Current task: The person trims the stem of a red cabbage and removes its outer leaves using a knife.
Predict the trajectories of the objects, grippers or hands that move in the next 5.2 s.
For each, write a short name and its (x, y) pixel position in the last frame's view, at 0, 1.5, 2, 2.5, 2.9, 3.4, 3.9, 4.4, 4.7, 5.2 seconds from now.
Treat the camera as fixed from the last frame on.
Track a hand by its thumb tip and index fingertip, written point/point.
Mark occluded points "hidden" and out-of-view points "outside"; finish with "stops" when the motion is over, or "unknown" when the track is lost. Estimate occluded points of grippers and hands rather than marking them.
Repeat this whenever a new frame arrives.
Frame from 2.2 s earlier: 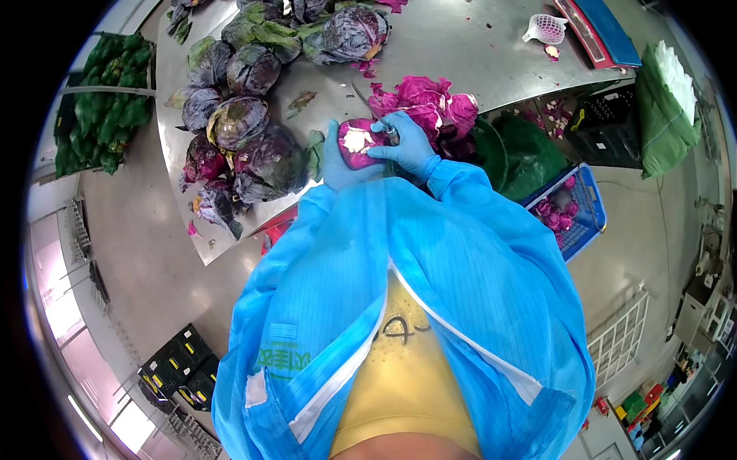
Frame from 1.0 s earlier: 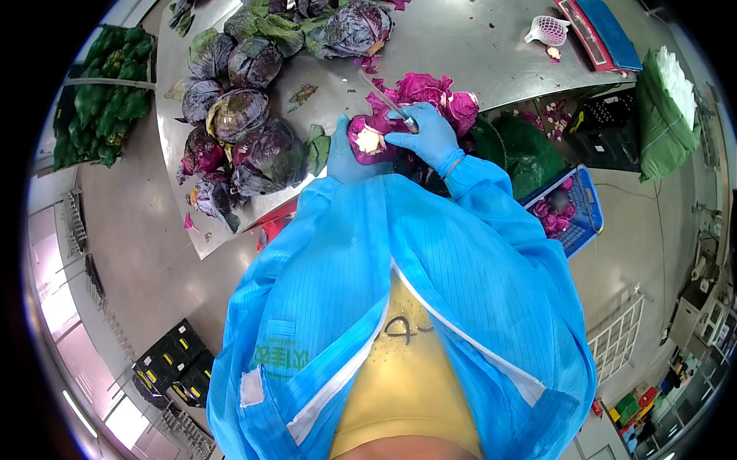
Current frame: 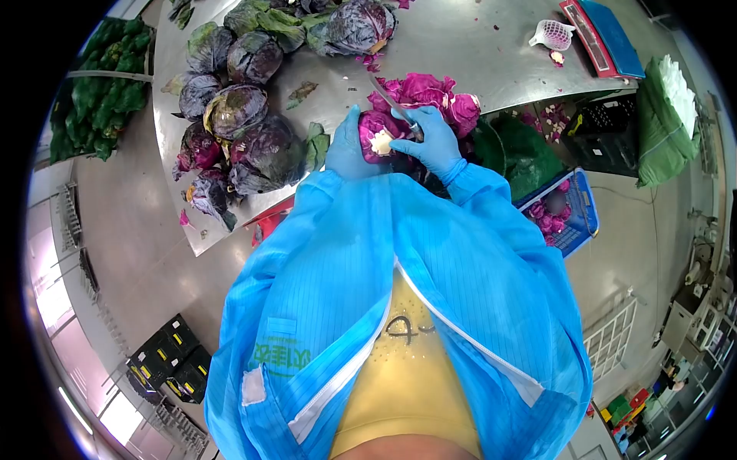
peeled red cabbage: (379, 136) (354, 127) (353, 130) (358, 140) (353, 136) (377, 120) (385, 120) (383, 112) (387, 118) (369, 124)
curved knife: (397, 108) (437, 111) (409, 110) (386, 119) (363, 124) (385, 124) (391, 121) (392, 113) (412, 113) (382, 108)
left hand: (389, 160)/(359, 108) (312, 122)/(373, 118) (334, 124)/(351, 122) (354, 170)/(345, 108) (373, 160)/(329, 123) (389, 143)/(357, 99) (395, 142)/(364, 91) (396, 136)/(362, 90) (391, 140)/(362, 93) (382, 149)/(344, 105)
right hand: (394, 146)/(401, 113) (430, 143)/(442, 131) (407, 137)/(416, 126) (376, 130)/(371, 100) (374, 146)/(378, 129) (393, 147)/(404, 141) (404, 144)/(415, 139) (411, 137)/(419, 130) (417, 124)/(425, 116) (391, 126)/(394, 117)

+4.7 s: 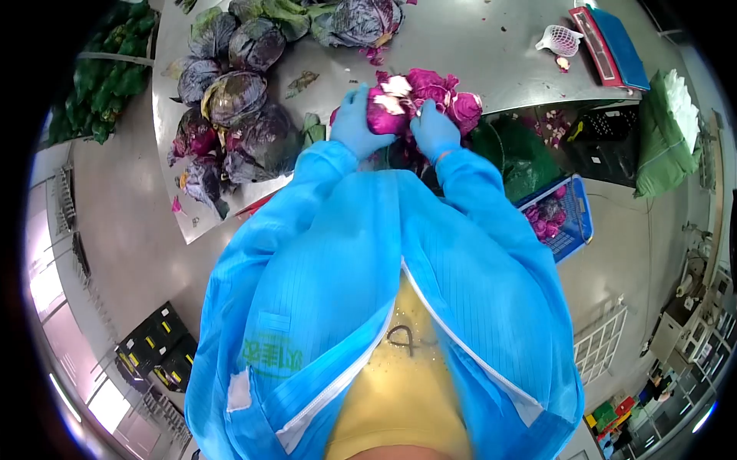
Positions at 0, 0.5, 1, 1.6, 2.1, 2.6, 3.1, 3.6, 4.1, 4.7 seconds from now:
peeled red cabbage: (387, 112) (369, 117) (375, 119) (377, 119) (368, 125) (359, 122) (354, 125) (357, 125) (351, 126) (339, 125)
curved knife: (413, 108) (383, 102) (389, 99) (397, 95) (399, 99) (429, 112) (384, 85) (387, 98) (422, 113) (382, 119)
left hand: (391, 134)/(364, 85) (380, 143)/(345, 96) (389, 146)/(354, 98) (390, 147)/(352, 98) (383, 151)/(345, 102) (377, 145)/(330, 106) (372, 150)/(334, 103) (371, 153)/(336, 104) (370, 152)/(326, 111) (352, 141)/(306, 119)
right hand: (418, 119)/(426, 113) (391, 120)/(395, 111) (396, 120)/(395, 110) (406, 112)/(401, 127) (393, 113)/(401, 111) (415, 120)/(421, 115) (374, 111)/(385, 97) (379, 111)/(387, 107) (406, 118)/(410, 120) (361, 131)/(376, 112)

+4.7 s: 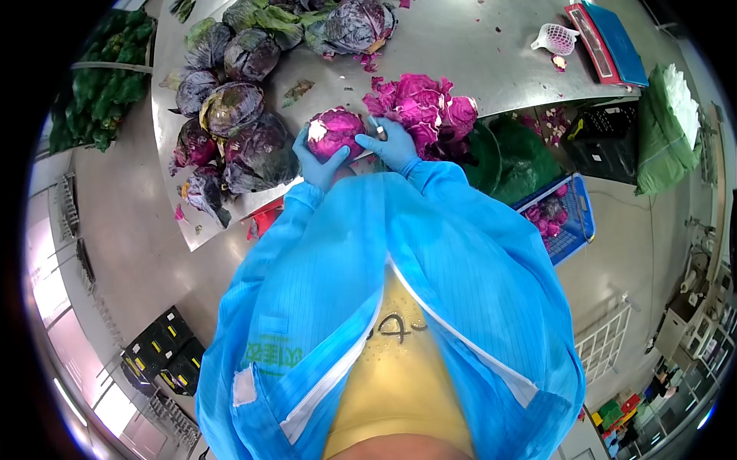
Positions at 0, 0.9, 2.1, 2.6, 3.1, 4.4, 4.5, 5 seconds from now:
peeled red cabbage: (335, 133) (340, 140) (357, 142) (353, 144) (360, 150) (351, 155) (348, 157) (335, 165)
curved knife: (378, 127) (417, 110) (377, 117) (418, 94) (377, 114) (383, 124) (393, 123) (401, 119)
left hand: (348, 149)/(303, 128) (320, 135)/(336, 133) (332, 134)/(356, 132) (305, 124)/(351, 117) (334, 141)/(362, 133) (325, 164)/(345, 127) (321, 168)/(340, 127) (314, 150)/(355, 130)
right hand: (356, 139)/(371, 119) (408, 118)/(413, 113) (392, 144)/(397, 133) (410, 122)/(423, 105) (388, 148)/(389, 126) (379, 146)/(383, 131) (378, 148)/(385, 128) (380, 142)/(376, 108)

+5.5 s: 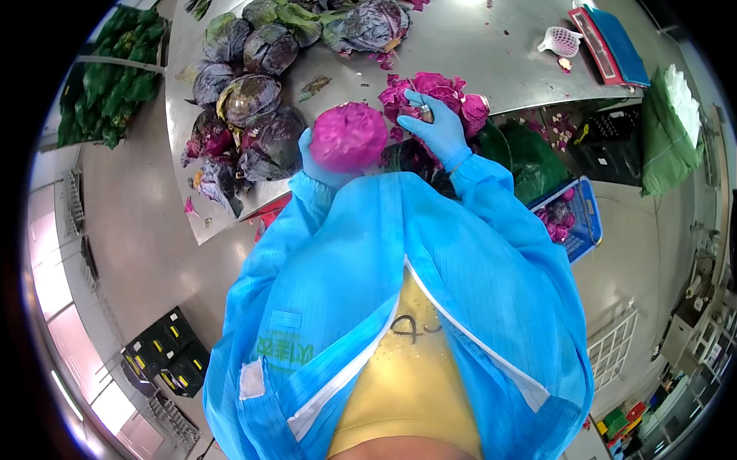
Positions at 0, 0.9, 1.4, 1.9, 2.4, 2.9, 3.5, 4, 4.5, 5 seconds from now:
peeled red cabbage: (348, 138) (358, 118) (360, 124) (366, 123) (374, 122) (373, 123) (374, 129) (355, 126) (343, 126) (347, 130)
curved knife: (423, 107) (411, 92) (382, 124) (381, 121) (388, 113) (399, 110) (437, 98) (433, 129) (379, 101) (403, 97)
left hand: (309, 125)/(352, 108) (370, 149)/(342, 101) (381, 146)/(334, 109) (380, 144)/(342, 102) (390, 144)/(351, 97) (388, 146)/(346, 102) (382, 152)/(346, 108) (372, 143)/(324, 112) (358, 142)/(322, 116) (346, 128)/(336, 124)
right hand: (400, 119)/(408, 94) (395, 116)/(392, 117) (375, 131)/(382, 110) (379, 128)/(386, 106) (387, 124)/(392, 107) (391, 115)/(395, 113) (405, 114)/(409, 116) (412, 129)/(417, 124) (372, 122)/(382, 98) (393, 126)/(396, 123)

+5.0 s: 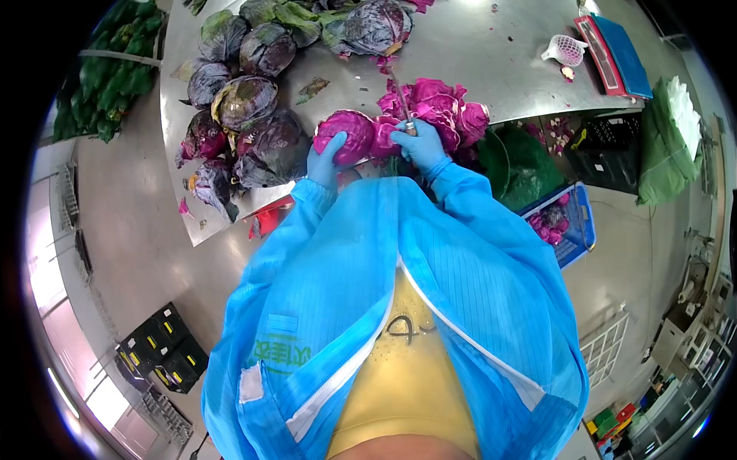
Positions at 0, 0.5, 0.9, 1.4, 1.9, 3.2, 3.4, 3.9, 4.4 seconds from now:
peeled red cabbage: (344, 137) (373, 137) (375, 140) (371, 144) (374, 143) (384, 147) (381, 153) (384, 155) (377, 155)
curved knife: (403, 105) (447, 126) (416, 110) (436, 97) (408, 116) (432, 111) (425, 114) (447, 129) (402, 144)
left hand: (344, 135)/(333, 129) (348, 126)/(374, 124) (364, 138)/(369, 122) (337, 127)/(365, 127) (331, 123)/(379, 123) (336, 118)/(387, 128) (358, 133)/(382, 135) (357, 146)/(387, 141) (354, 140)/(385, 134)
right hand: (392, 134)/(395, 131) (426, 128)/(436, 119) (409, 135)/(413, 129) (442, 119)/(448, 119) (400, 155)/(412, 117) (417, 142)/(407, 122) (414, 151)/(410, 125) (429, 130)/(434, 134) (418, 164)/(429, 163)

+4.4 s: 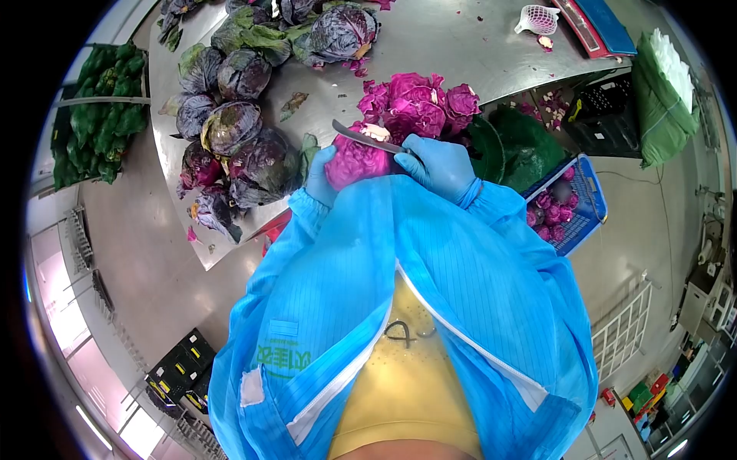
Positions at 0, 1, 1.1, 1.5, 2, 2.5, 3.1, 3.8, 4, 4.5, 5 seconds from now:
peeled red cabbage: (358, 158) (353, 153) (356, 150) (348, 145) (360, 140) (388, 130) (451, 117) (443, 35) outside stops
curved knife: (378, 143) (407, 127) (394, 130) (380, 100) (391, 93) (440, 113) (453, 104) (534, 164) (528, 152) (445, 77) (486, 133)
pile of purple cabbage leaves: (418, 107) (418, 107) (418, 107) (418, 107) (418, 107) (418, 107) (418, 107) (418, 107) (418, 107) (422, 114) (454, 149)
left hand: (332, 147)/(364, 136) (333, 164)/(357, 116) (337, 166)/(357, 114) (343, 171)/(351, 111) (369, 170)/(349, 107) (382, 162)/(357, 101) (433, 156)/(417, 94) (413, 18)/(426, 30) (426, 32)/(410, 36) (412, 155)/(407, 86) (445, 182)/(457, 157)
right hand: (396, 159)/(410, 156) (386, 144)/(383, 107) (375, 154)/(374, 107) (371, 150)/(380, 117) (370, 134)/(387, 113) (420, 109)/(427, 106) (450, 132)/(458, 121) (520, 169)/(517, 168) (509, 161)/(512, 155) (444, 95)/(445, 72) (475, 150)/(474, 140)

